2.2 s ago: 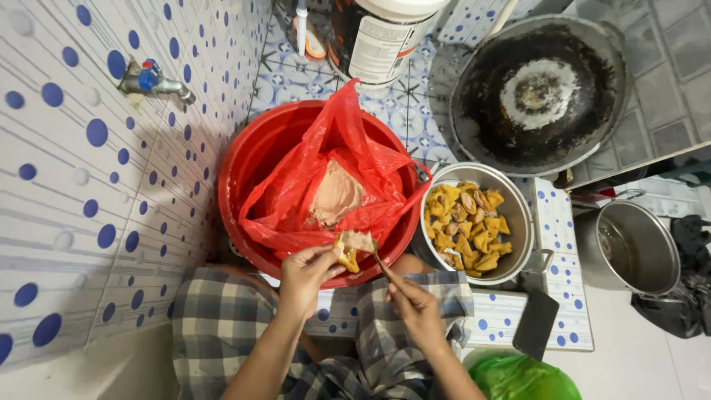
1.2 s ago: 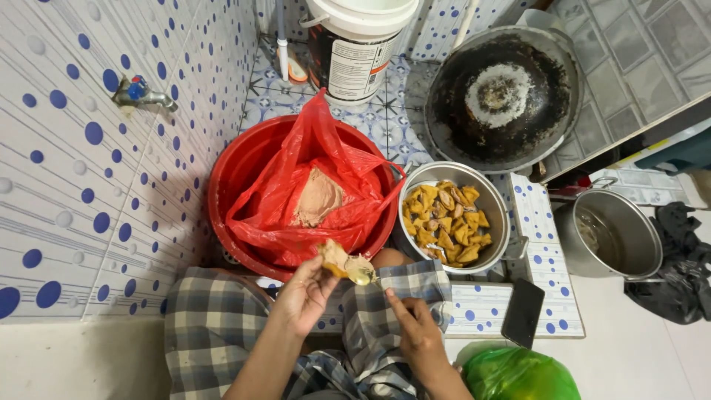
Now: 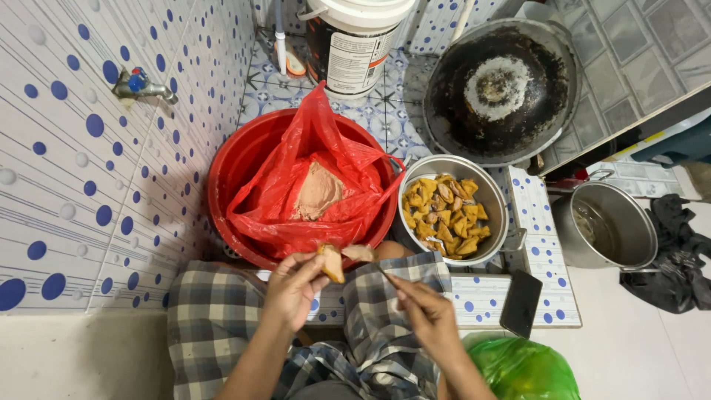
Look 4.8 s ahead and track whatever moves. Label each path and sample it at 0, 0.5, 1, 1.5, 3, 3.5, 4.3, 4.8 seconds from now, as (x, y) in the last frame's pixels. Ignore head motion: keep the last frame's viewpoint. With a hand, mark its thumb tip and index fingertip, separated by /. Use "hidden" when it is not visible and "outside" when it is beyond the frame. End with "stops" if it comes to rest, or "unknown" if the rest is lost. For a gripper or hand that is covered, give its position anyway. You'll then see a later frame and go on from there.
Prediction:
gold spoon: (375, 264) (363, 288) (387, 265) (372, 290) (470, 215) (477, 227) (498, 241) (477, 212)
fried tofu piece: (331, 264) (337, 270) (309, 248) (340, 286) (460, 231) (443, 236) stops
left hand: (321, 262)/(316, 259) (323, 267)/(331, 262) (295, 248)/(295, 250) (336, 282)/(337, 267) (324, 270)/(337, 272) (326, 269)/(336, 269) stops
right hand: (399, 300)/(393, 279) (388, 315)/(378, 298) (411, 304)/(406, 281) (403, 312)/(389, 297) (464, 238)/(467, 232) (464, 245)/(483, 237) (485, 263)/(496, 269) (471, 242)/(478, 238)

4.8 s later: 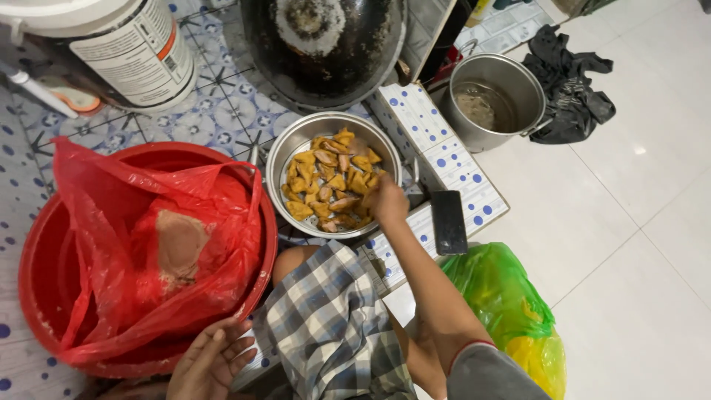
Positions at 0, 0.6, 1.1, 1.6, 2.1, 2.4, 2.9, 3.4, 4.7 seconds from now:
gold spoon: (364, 161) (289, 262) (281, 292) (261, 303) (213, 310) (174, 297) (202, 242) (203, 250) (195, 289)
fried tofu piece: hidden (289, 327) (281, 341) (267, 346) (237, 348) (205, 333) (174, 332) (176, 330) (180, 310)
left hand: (220, 333)/(235, 320) (298, 337)/(295, 313) (286, 353)/(276, 329) (260, 347)/(259, 329) (233, 347)/(231, 344) (207, 332)/(207, 327) (174, 334)/(166, 328) (175, 333)/(167, 329) (168, 310)/(170, 304)
right hand: (374, 195)/(379, 187) (293, 320)/(319, 302) (286, 343)/(293, 337) (280, 341)/(275, 339) (242, 334)/(238, 338) (196, 327)/(195, 321) (222, 236)/(211, 228) (225, 257)/(225, 252) (224, 304)/(216, 289)

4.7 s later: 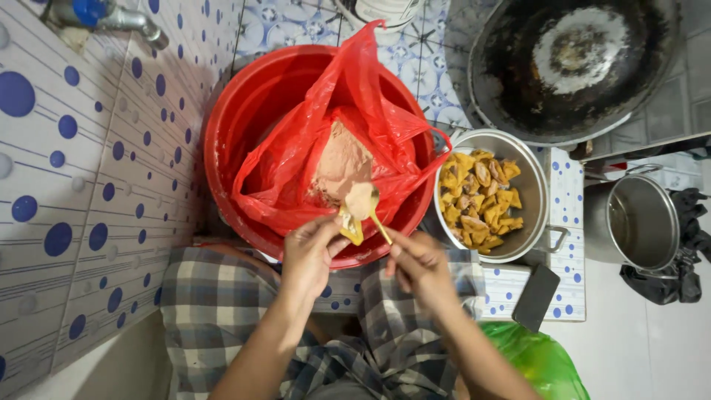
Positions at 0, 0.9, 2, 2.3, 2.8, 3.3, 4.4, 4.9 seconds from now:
gold spoon: (374, 218) (390, 260) (405, 287) (418, 283) (408, 299) (403, 285) (414, 290) (422, 280)
fried tofu piece: (350, 226) (357, 247) (374, 264) (367, 254) (360, 253) (376, 269) (379, 277) (389, 314)
left hand: (344, 219)/(342, 215) (341, 241)/(345, 230) (365, 272)/(360, 257) (359, 264)/(357, 253) (348, 257)/(341, 247) (360, 269)/(362, 256) (366, 278)/(367, 263) (384, 311)/(387, 295)
right hand: (396, 249)/(389, 230) (426, 291)/(411, 274) (440, 312)/(419, 294) (454, 310)/(436, 288) (447, 319)/(421, 305) (420, 311)/(421, 296) (443, 321)/(426, 302) (445, 314)/(433, 297)

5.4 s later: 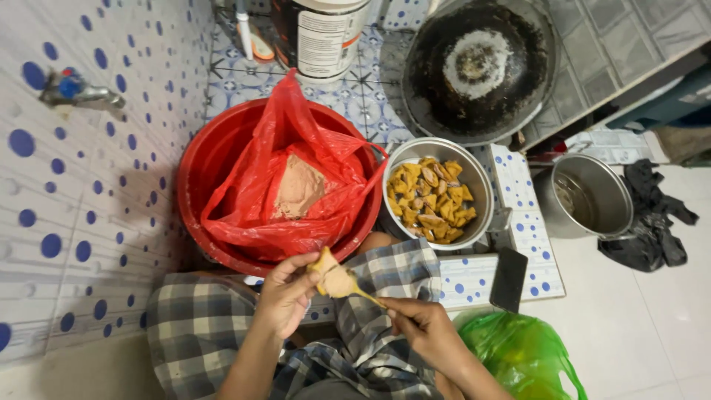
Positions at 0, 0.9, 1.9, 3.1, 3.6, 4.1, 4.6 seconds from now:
gold spoon: (358, 291) (385, 269) (470, 209) (497, 218) (442, 217) (470, 200) (427, 232)
fried tofu piece: (324, 269) (335, 292) (453, 230) hidden hidden hidden hidden
fried tofu piece: hidden hidden hidden hidden hidden (440, 234) (398, 286)
left hand: (317, 276)/(316, 258) (326, 282)/(339, 264) (311, 213)/(296, 196) (319, 246)/(320, 233) (354, 244)/(356, 235) (359, 251)/(362, 242) (398, 294)/(397, 274)
right hand: (391, 313)/(376, 300) (390, 314)/(389, 284) (467, 239)/(473, 236) (482, 238)/(483, 236) (445, 246)/(448, 240) (459, 237)/(478, 236) (413, 281)/(432, 277)

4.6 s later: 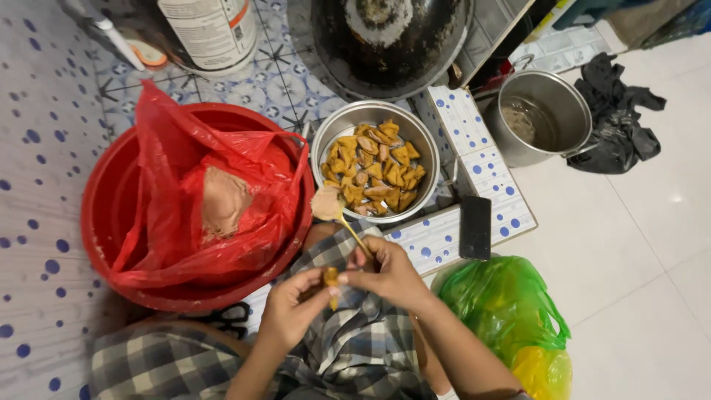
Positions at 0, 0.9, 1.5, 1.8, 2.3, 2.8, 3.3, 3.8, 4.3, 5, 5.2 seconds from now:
gold spoon: (343, 221) (326, 273) (290, 259) (261, 254) (242, 199) (238, 203) (244, 207) (238, 216) (259, 257) (265, 271) (272, 274)
fried tofu piece: (331, 286) (325, 320) (289, 306) (272, 295) (237, 281) (237, 281) (238, 282) (233, 277) (238, 270) (233, 276) (229, 280)
left hand: (337, 291)/(336, 268) (322, 318)/(325, 296) (283, 299)/(286, 293) (264, 295)/(268, 292) (235, 282)/(234, 274) (233, 282)/(233, 274) (234, 281)/(234, 274) (224, 279)/(227, 273) (225, 269)/(229, 266) (217, 278)/(228, 275) (212, 280)/(223, 273)
right hand: (341, 279)/(360, 269) (327, 319)/(324, 314) (294, 296)/(298, 297) (271, 284)/(273, 289) (263, 212)/(259, 207) (259, 207)/(263, 212) (267, 210)/(267, 211) (266, 220)/(260, 215) (285, 276)/(271, 265) (310, 285)/(279, 275) (314, 288)/(287, 278)

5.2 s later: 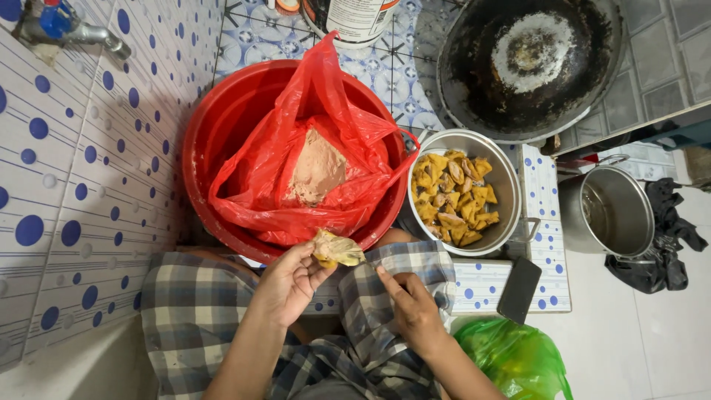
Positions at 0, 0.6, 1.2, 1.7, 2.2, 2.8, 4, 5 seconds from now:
gold spoon: (364, 261) (366, 266) (373, 268) (368, 274) (371, 256) (378, 252) (474, 175) (468, 197)
fried tofu piece: (325, 250) (316, 241) (321, 247) (325, 249) (327, 262) (348, 290) (460, 190) hidden
left hand: (312, 244)/(320, 241) (311, 241)/(306, 226) (319, 251)/(315, 237) (321, 252)/(314, 242) (322, 260)/(321, 251) (342, 281)/(353, 277) (351, 248)/(359, 250) (379, 247)/(387, 249)
right hand: (396, 290)/(383, 272) (394, 289)/(380, 272) (403, 289)/(389, 278) (399, 297)/(383, 282) (407, 288)/(390, 266) (375, 305)/(374, 264) (468, 191)/(467, 196) (462, 233)/(466, 222)

